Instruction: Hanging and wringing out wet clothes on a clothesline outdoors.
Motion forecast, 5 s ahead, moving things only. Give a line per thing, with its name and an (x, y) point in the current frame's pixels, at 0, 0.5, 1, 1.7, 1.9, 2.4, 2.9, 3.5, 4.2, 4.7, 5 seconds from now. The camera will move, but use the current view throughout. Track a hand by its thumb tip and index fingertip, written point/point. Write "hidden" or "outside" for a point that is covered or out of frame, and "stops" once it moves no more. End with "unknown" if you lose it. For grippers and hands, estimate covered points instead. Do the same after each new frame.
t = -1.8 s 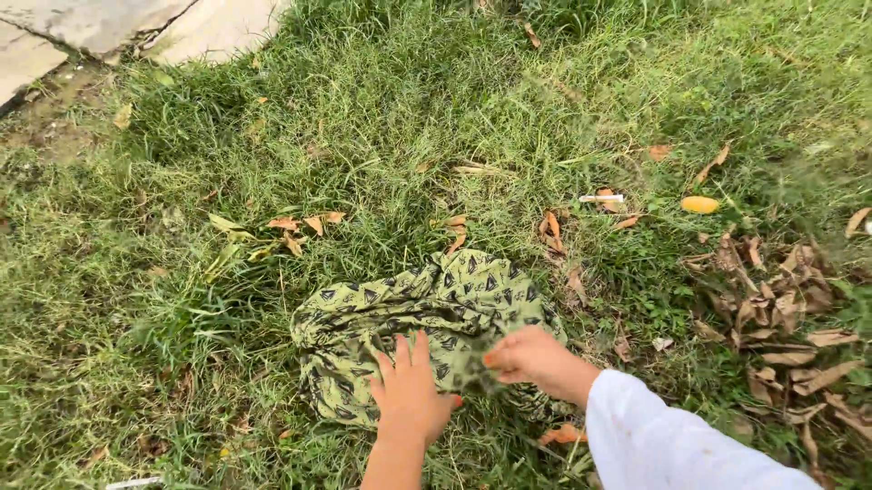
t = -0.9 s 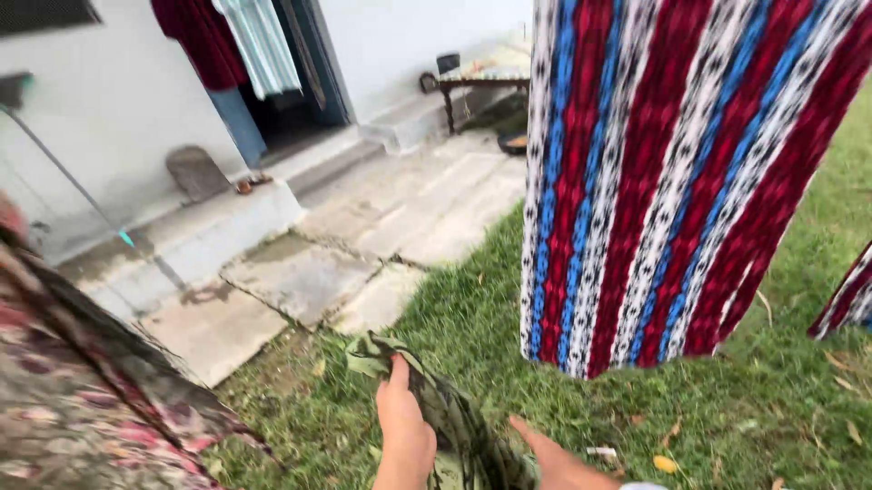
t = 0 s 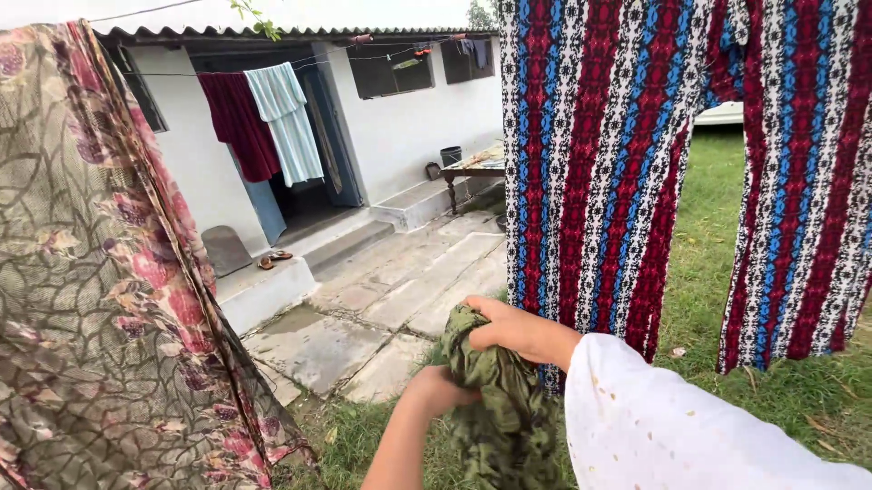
green patterned trousers: (499, 402) (446, 373) (415, 372) (427, 370) (437, 372) (382, 295) (302, 91) (330, 89) outside outside (385, 67)
left hand: (481, 396)/(469, 378) (385, 321)/(356, 300) (313, 341)/(325, 318) (326, 321)/(330, 313) (307, 317)/(316, 306) (281, 249)/(291, 277) (212, 119)/(209, 81) (241, 104)/(230, 70) outside outside (272, 33)/(264, 41)
right hand: (475, 337)/(460, 315) (514, 302)/(491, 283) (479, 285)/(475, 274) (494, 282)/(481, 266) (510, 277)/(508, 274) (472, 230)/(483, 256) (403, 122)/(406, 117) (435, 102)/(435, 85) outside outside outside/(457, 6)

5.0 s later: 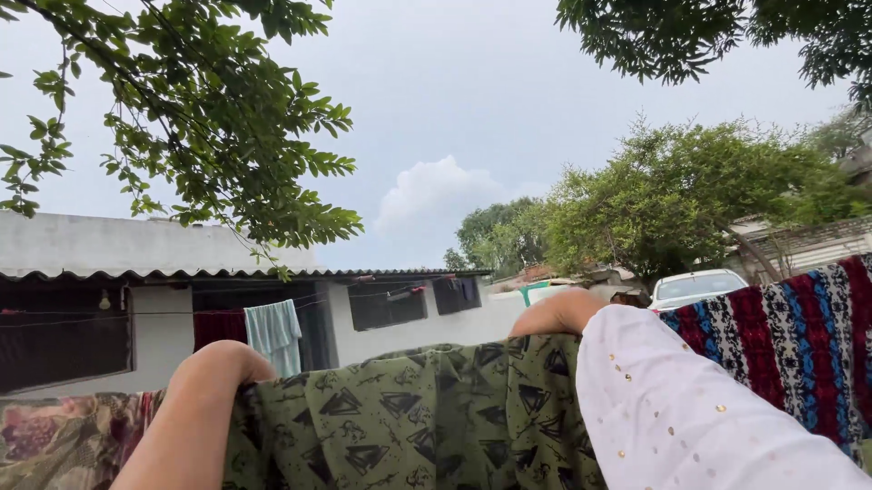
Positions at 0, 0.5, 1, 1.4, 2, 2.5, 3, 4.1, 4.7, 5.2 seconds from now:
green patterned trousers: (422, 422) (450, 472) (446, 478) outside outside outside outside outside outside outside
left hand: (269, 387)/(257, 389) (297, 380)/(284, 372) (297, 330)/(274, 334) (172, 375)/(155, 400) (62, 411)/(66, 419) (164, 415)/(160, 412) (154, 417)/(150, 405) (319, 392)/(312, 392) (334, 393)/(325, 349) outside/(305, 412)
right hand: (514, 334)/(512, 336) (517, 323)/(519, 319) (366, 344)/(383, 358) (347, 372)/(363, 381) (342, 399)/(360, 385) (305, 402)/(302, 356) (310, 376)/(317, 331) (573, 351)/(547, 329) (641, 342)/(625, 305) (563, 456)/(551, 368)

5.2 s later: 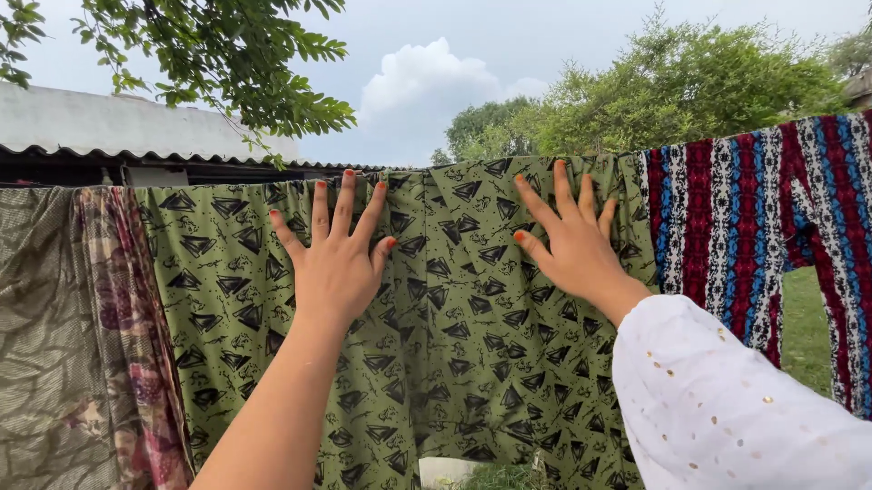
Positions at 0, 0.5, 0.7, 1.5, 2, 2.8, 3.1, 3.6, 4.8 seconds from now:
left hand: (389, 240)/(379, 189) (386, 344)/(375, 290) (378, 384)/(364, 331) outside/(496, 450) outside outside outside unknown
right hand: (529, 230)/(529, 179) (533, 336)/(526, 286) (544, 380)/(538, 325) outside unknown

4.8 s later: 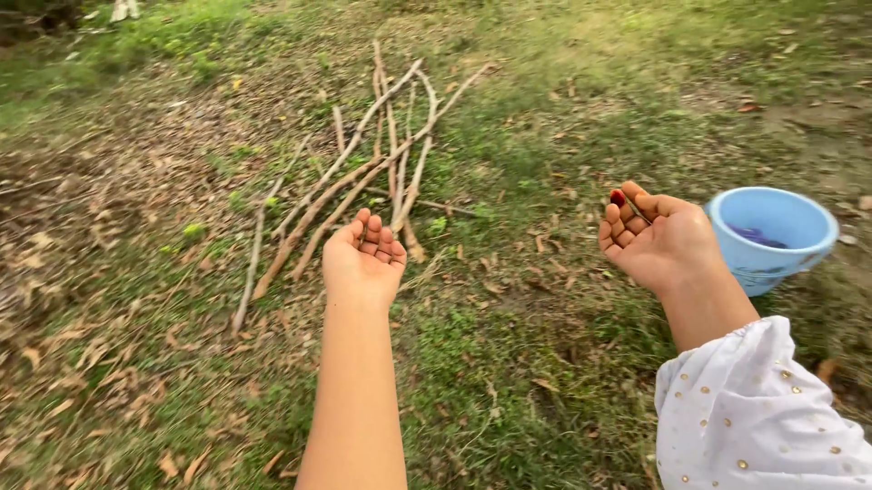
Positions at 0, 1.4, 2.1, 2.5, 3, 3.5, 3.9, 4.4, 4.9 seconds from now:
left hand: (352, 227)/(364, 212) (728, 132)/(748, 125) (640, 256)/(649, 253) (589, 236)/(597, 234) (628, 158)/(635, 155) (651, 125)/(655, 122) (684, 86)/(688, 85) (673, 111)/(670, 116) (684, 163)/(671, 165)
right hand: (644, 199)/(625, 185) outside outside (810, 251)/(788, 242) (841, 136)/(823, 133) (815, 93)/(796, 94) (840, 59)/(824, 60) (824, 90)/(809, 95) (802, 173)/(793, 178)

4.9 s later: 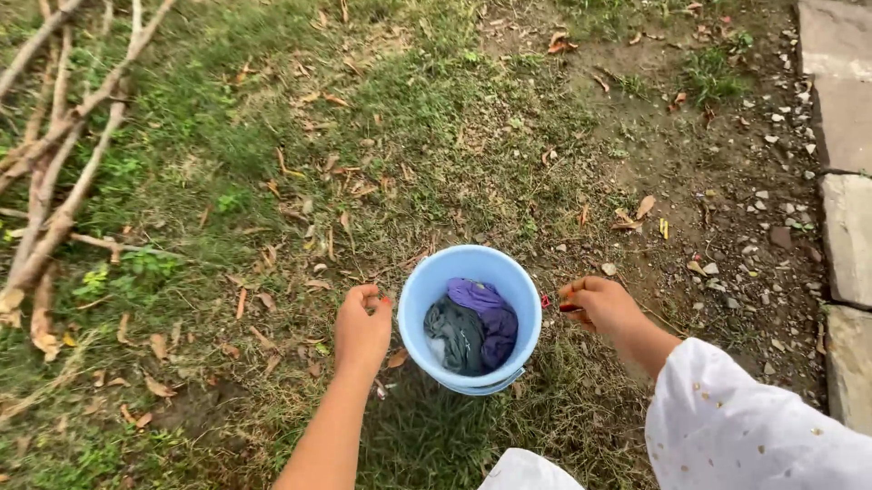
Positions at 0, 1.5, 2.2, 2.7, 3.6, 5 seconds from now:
grey-green garment: (455, 335) (460, 330) (485, 324) (491, 254) (258, 70) outside
left hand: (385, 301)/(373, 291) (419, 265)/(426, 248) (442, 312)/(435, 254) (475, 262)/(463, 245) (201, 32)/(202, 30) outside
right hand: (572, 293)/(562, 293) (460, 321)/(447, 291) (498, 289)/(489, 285) (528, 212)/(495, 216) (383, 77)/(374, 90) outside

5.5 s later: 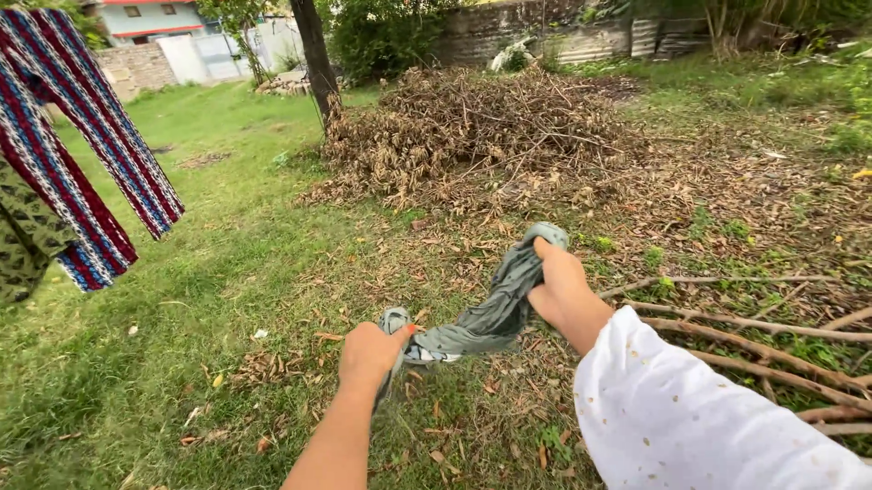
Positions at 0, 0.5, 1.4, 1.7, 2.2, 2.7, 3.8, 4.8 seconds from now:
grey-green garment: (477, 327) (404, 279) (400, 225) (384, 231) (363, 201) (340, 174) (342, 178) (299, 206)
left hand: (413, 329)/(381, 354) (440, 315)/(401, 280) (380, 193)/(367, 195) (372, 201)/(366, 198) (359, 183)/(340, 168) (342, 169)/(318, 165) (335, 166)/(330, 164) (290, 186)/(287, 190)
right hand: (544, 238)/(532, 237) (417, 205)/(408, 203) (411, 198)/(409, 196) (380, 211)/(368, 177) (361, 183)/(358, 179) (340, 141)/(335, 142) (343, 149)/(330, 142) (306, 174)/(281, 145)

